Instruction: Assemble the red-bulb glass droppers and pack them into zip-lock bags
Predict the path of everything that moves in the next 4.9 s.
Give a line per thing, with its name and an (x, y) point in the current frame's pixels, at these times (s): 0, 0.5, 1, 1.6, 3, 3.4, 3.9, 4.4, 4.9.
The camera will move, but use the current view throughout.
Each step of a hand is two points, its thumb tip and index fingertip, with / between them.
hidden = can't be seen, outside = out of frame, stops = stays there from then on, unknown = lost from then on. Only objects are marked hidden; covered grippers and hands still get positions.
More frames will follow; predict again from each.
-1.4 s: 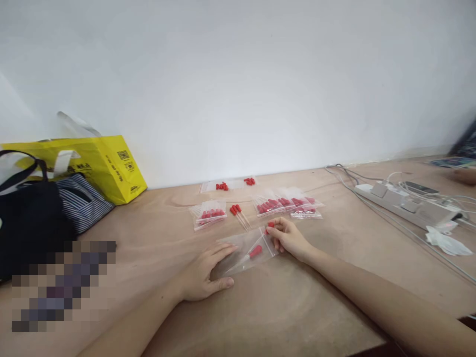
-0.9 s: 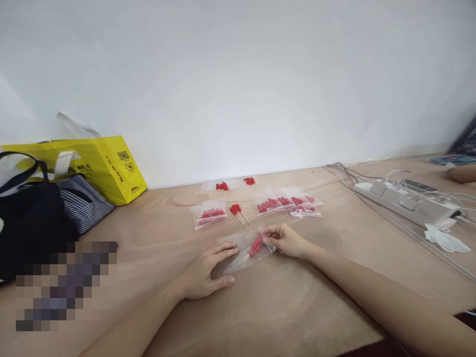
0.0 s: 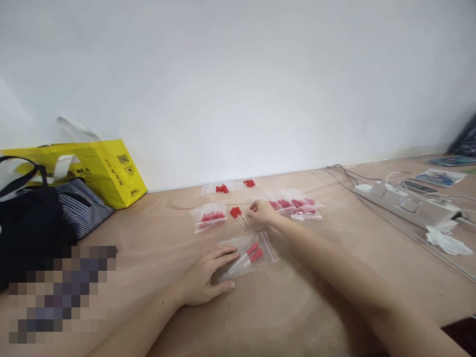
red-bulb glass dropper: (242, 216) (251, 208) (282, 225) (277, 229) (253, 246) (247, 251) stops
red-bulb glass dropper: (239, 217) (239, 217) (239, 217) (239, 217) (239, 217) (239, 217) (239, 217) (260, 216) (282, 214)
right hand: (249, 216)/(249, 212) (251, 205)/(247, 194) (283, 220)/(284, 210) (282, 223)/(286, 218) (260, 239)/(261, 238) (257, 245)/(258, 254) (243, 213)/(244, 212) unknown

